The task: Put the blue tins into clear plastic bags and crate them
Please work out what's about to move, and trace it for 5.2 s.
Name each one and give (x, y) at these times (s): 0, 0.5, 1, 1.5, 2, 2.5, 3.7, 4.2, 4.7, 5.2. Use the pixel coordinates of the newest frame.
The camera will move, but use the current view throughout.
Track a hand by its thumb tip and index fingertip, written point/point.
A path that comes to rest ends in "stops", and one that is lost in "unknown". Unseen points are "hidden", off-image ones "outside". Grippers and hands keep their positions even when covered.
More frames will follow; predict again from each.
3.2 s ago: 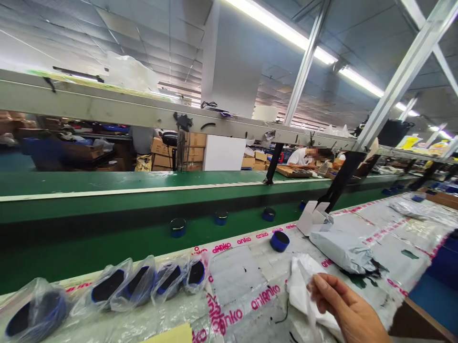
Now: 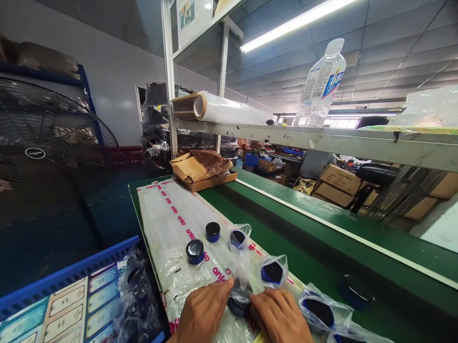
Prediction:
clear plastic bag: (240, 281) (244, 297) (240, 285) (242, 266) (235, 271) (246, 270) (247, 294) (242, 293) (243, 301) (240, 299)
blue tin with black lid: (239, 303) (241, 300) (237, 285) (243, 273) (235, 275) (246, 275) (247, 295) (242, 295) (243, 301) (240, 299)
left hand: (224, 298)/(235, 285) (224, 304)/(233, 281) (224, 289)/(226, 256) (231, 263)/(231, 243) (223, 262)/(219, 248) (232, 266)/(235, 252) (239, 315)/(234, 260) (248, 311)/(239, 259) (236, 325)/(241, 270) (243, 327)/(233, 270)
right hand: (261, 310)/(249, 301) (259, 307)/(250, 310) (255, 306)/(250, 316) (262, 257)/(258, 262) (249, 269)/(245, 263) (268, 258)/(256, 254) (253, 298)/(255, 298) (250, 300)/(251, 312) unknown

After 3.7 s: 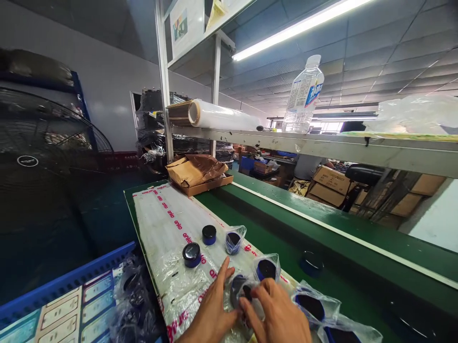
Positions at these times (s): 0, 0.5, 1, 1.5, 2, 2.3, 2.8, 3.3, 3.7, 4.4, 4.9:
clear plastic bag: (243, 293) (238, 293) (239, 301) (236, 299) (233, 295) (229, 301) (233, 298) (233, 305) (231, 311) (236, 321) (225, 309)
blue tin with black lid: (243, 294) (237, 295) (239, 301) (236, 299) (231, 296) (229, 305) (231, 301) (230, 307) (228, 311) (236, 324) (225, 310)
left hand: (236, 315)/(230, 261) (244, 310)/(235, 260) (232, 325)/(237, 271) (239, 325)/(229, 271) (243, 319)/(228, 263) (244, 317)/(231, 263) (244, 319)/(232, 262) unknown
right hand: (248, 297)/(250, 297) (245, 298)/(247, 311) unknown

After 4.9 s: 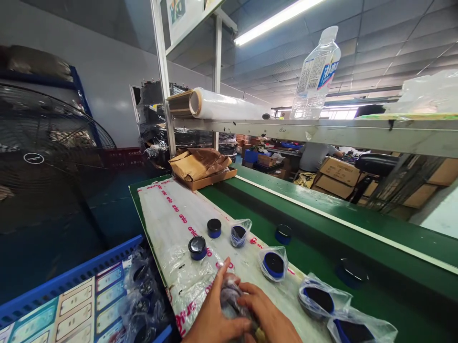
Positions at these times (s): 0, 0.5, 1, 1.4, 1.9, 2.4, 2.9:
clear plastic bag: (232, 299) (229, 306) (227, 304) (233, 302) (235, 299) (236, 297) (224, 295)
left hand: (241, 324)/(226, 262) (218, 316)/(203, 280) (218, 310)/(209, 281) (222, 313)/(210, 283) unknown

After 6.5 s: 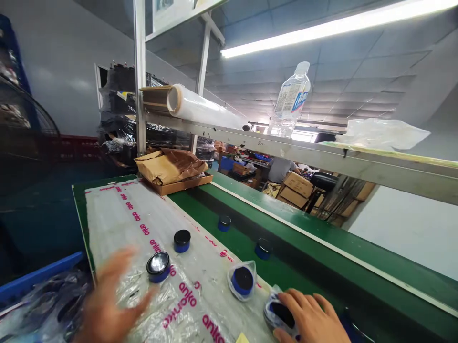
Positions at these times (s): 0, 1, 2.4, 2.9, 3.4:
bagged blue tin: (242, 280) (265, 300) hidden hidden hidden
blue tin with black lid: (263, 249) (263, 249) (217, 255) stops
blue tin with black lid: (356, 329) (324, 270) (225, 277) (223, 263) (227, 271)
left hand: (174, 296)/(166, 257) (268, 324)/(270, 260) unknown
right hand: (283, 319)/(276, 298) (312, 277)/(312, 269) (219, 258)/(221, 246) (222, 249)/(231, 230) outside

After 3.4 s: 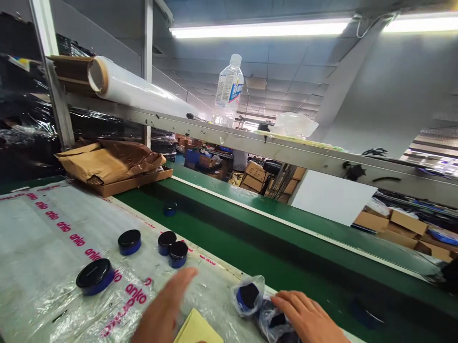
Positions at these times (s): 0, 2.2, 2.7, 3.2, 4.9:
bagged blue tin: (248, 295) outside hidden hidden hidden
blue tin with black lid: (178, 253) (178, 253) (178, 253) hidden (170, 266)
left hand: (191, 338)/(186, 273) outside unknown

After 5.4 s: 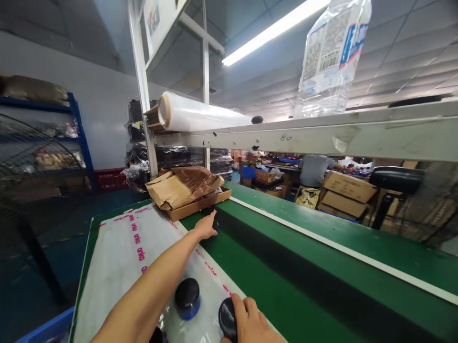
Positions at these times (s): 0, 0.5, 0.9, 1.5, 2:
blue tin with black lid: (215, 225) outside outside outside outside
left hand: (222, 226)/(220, 218) outside/(265, 303) outside outside outside

